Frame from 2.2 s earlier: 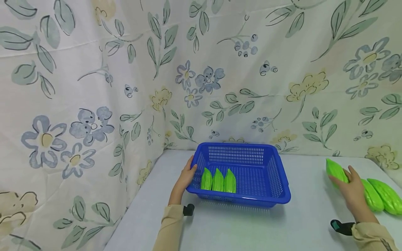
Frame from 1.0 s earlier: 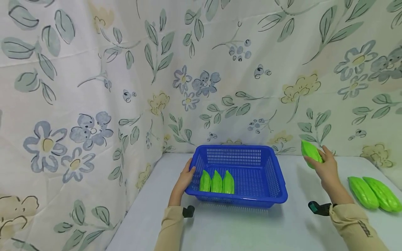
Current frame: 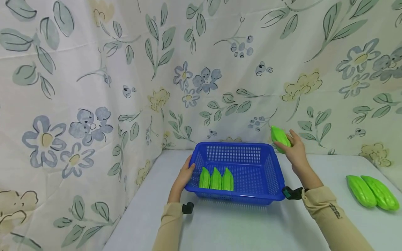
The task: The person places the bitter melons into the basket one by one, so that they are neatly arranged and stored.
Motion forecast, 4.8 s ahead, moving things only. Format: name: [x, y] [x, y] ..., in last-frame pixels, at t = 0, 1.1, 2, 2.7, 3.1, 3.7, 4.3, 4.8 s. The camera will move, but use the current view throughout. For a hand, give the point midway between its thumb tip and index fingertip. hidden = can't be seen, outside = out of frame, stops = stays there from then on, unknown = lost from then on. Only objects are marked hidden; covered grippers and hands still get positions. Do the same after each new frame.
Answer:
green bitter melon: [280, 139] [254, 145] [244, 154] [240, 163] [240, 166] [240, 171] [238, 180] [238, 180]
right hand: [285, 135] [257, 141] [245, 149] [240, 157] [239, 161] [239, 165] stops

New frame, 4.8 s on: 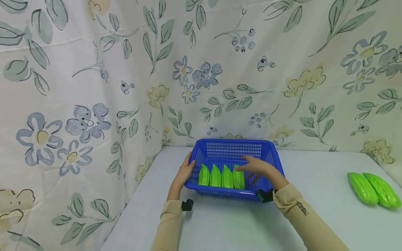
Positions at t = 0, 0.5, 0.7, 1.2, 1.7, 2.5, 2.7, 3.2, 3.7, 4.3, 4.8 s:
right hand: [239, 164] [244, 162] [246, 160] [252, 157] [261, 152] [283, 152] [290, 153] [309, 157] [329, 163] [349, 167] [364, 174]

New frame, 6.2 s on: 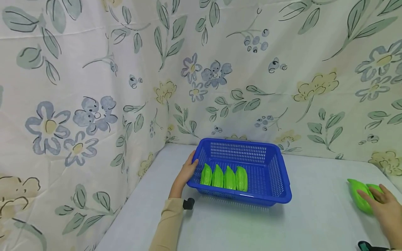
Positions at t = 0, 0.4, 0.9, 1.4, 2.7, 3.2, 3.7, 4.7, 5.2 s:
green bitter melon: [361, 195] [359, 192] [357, 191] [355, 186] [325, 161] [308, 154] [290, 149] [265, 148] [259, 152]
right hand: [377, 191] [368, 190] [366, 192] [363, 186] [331, 160] [313, 152] [294, 147] [267, 147] [261, 151]

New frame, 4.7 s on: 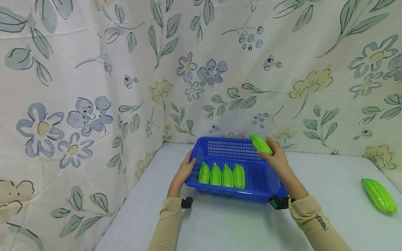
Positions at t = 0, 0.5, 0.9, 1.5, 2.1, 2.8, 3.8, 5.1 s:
green bitter melon: [261, 146] [256, 150] [253, 157] [252, 163] [252, 168] [252, 179] stops
right hand: [264, 144] [258, 148] [255, 154] [250, 157] [251, 161] [253, 166] [258, 166] [277, 162]

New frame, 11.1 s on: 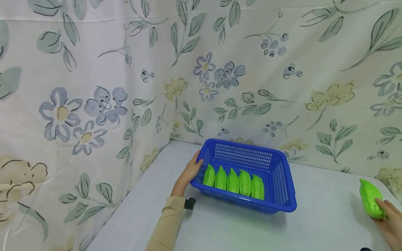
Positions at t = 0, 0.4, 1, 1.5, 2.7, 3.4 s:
green bitter melon: hidden [352, 187] [335, 179] [325, 175] [293, 169] [279, 171]

